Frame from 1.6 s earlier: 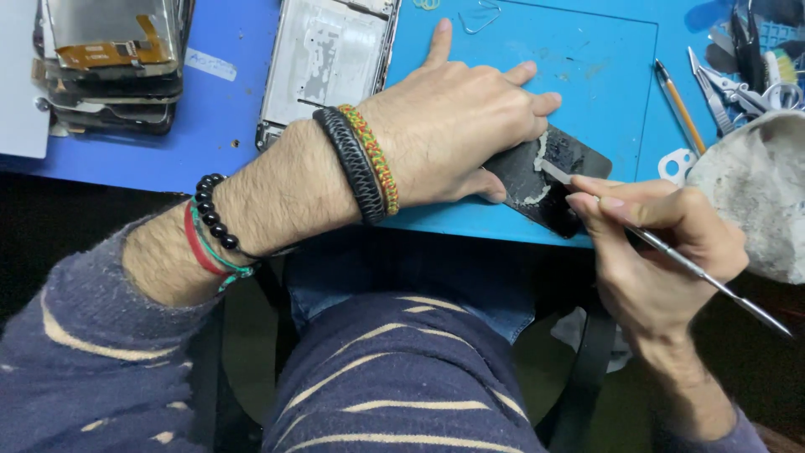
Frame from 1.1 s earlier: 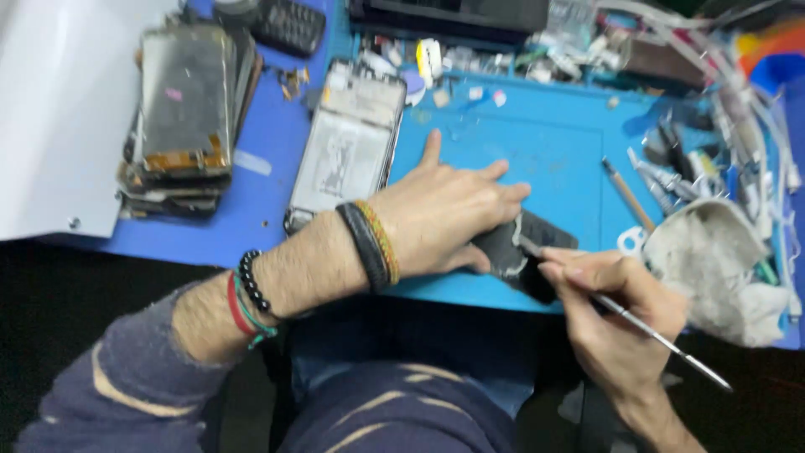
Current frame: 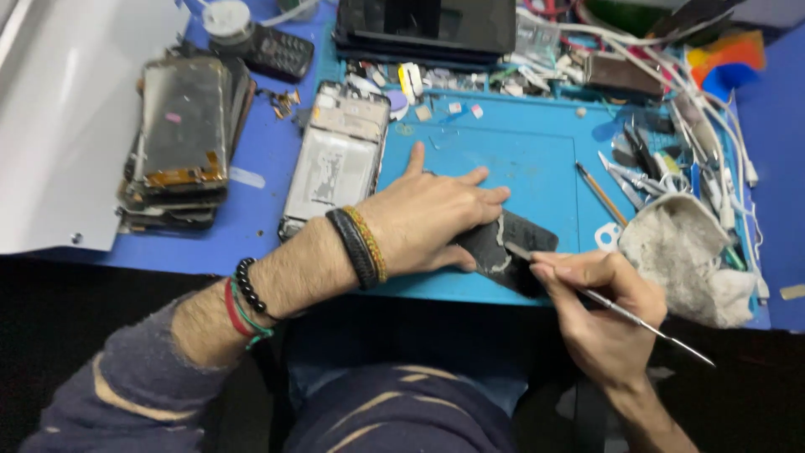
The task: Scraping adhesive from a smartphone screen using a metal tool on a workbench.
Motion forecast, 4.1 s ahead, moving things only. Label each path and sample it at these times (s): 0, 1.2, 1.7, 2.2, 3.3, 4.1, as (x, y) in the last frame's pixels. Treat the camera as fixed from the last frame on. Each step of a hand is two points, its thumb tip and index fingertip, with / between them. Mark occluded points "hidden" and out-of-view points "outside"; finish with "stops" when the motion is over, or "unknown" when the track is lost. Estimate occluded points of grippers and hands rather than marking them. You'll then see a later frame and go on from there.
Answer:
metal scraping tool: (610, 305) (598, 304) (604, 301) (622, 269) (605, 271) (599, 276)
right hand: (543, 267)/(568, 283) (535, 264)/(566, 281) (534, 261)/(564, 279) (575, 253)/(612, 239) (562, 253)/(595, 261) (545, 258)/(577, 270)

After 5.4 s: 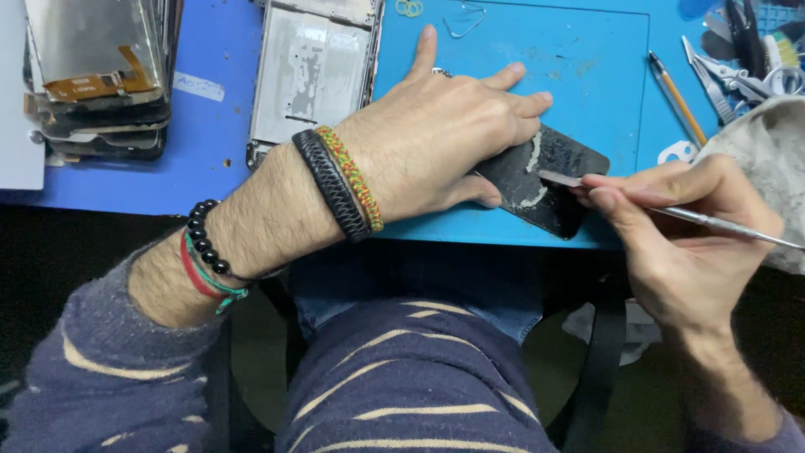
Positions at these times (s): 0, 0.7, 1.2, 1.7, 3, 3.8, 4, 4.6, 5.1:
metal scraping tool: (680, 213) (670, 213) (675, 223) (669, 225) (672, 227) (667, 227) (665, 227) (691, 234) (669, 238)
right hand: (607, 181)/(645, 198) (593, 184)/(636, 202) (597, 191)/(641, 209) (586, 188)/(633, 208) (593, 191)/(633, 204) (580, 186)/(616, 199) (581, 186)/(616, 200) (620, 204)/(666, 211) (594, 207)/(642, 222)

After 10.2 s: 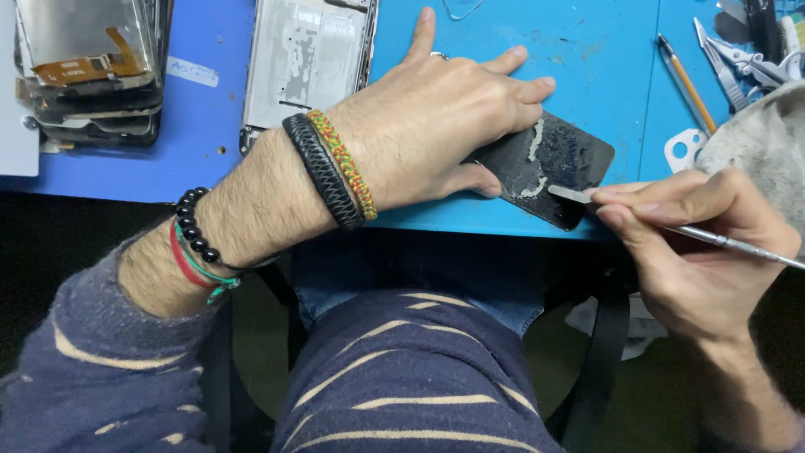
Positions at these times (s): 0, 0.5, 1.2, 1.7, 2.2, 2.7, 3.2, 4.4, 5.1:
metal scraping tool: (689, 232) (678, 240) (688, 231) (685, 214) (707, 210) (692, 209) stops
right hand: (615, 199)/(662, 220) (599, 206)/(648, 223) (613, 200)/(660, 224) (610, 191)/(662, 190) (644, 204)/(649, 216) (613, 185)/(664, 187) (623, 192)/(669, 199) (617, 188)/(671, 207) (611, 185)/(663, 208)

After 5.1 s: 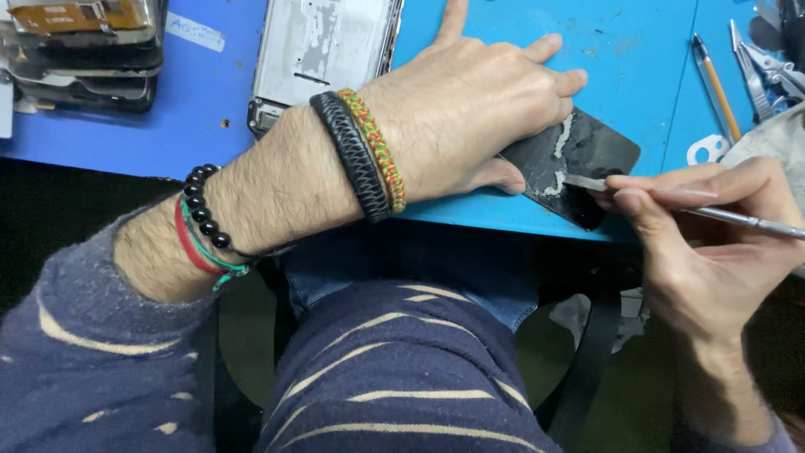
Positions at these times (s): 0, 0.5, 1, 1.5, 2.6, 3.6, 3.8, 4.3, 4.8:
metal scraping tool: (711, 213) (704, 217) (715, 220) (713, 221) (703, 230) (708, 233) (703, 232) (703, 231) (709, 235)
right hand: (632, 182)/(683, 210) (629, 190)/(680, 208) (636, 193)/(688, 214) (640, 196)/(690, 224) (621, 198)/(672, 223) (629, 199)/(679, 231) (620, 197)/(673, 224) (620, 193)/(671, 223) (630, 202)/(679, 227)

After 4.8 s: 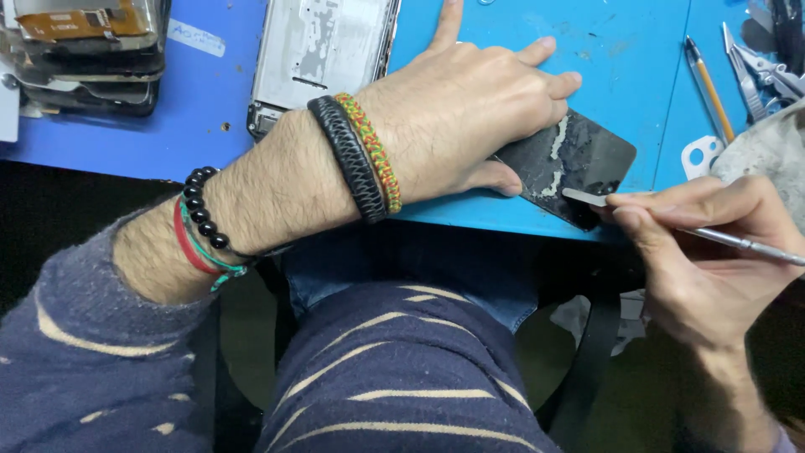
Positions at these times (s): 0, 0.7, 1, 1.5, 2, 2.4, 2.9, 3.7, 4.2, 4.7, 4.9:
metal scraping tool: (709, 234) (706, 246) (698, 248) (693, 246) (690, 250) stops
left hand: (509, 185)/(563, 94) (508, 188)/(567, 87) (508, 188)/(566, 89) (509, 186)/(569, 80) (509, 186)/(570, 77) (509, 185)/(561, 91) (511, 187)/(570, 81) (513, 187)/(565, 90) (514, 189)/(564, 91) (511, 187)/(563, 97) (507, 187)/(560, 96)
right hand: (630, 201)/(680, 227) (633, 211)/(683, 231) (622, 209)/(673, 232) (617, 206)/(667, 229) (612, 214)/(657, 230) (614, 208)/(664, 232) (608, 208)/(655, 235) (613, 205)/(664, 230) (619, 206)/(667, 233) (617, 206)/(662, 233) (610, 210)/(658, 233)

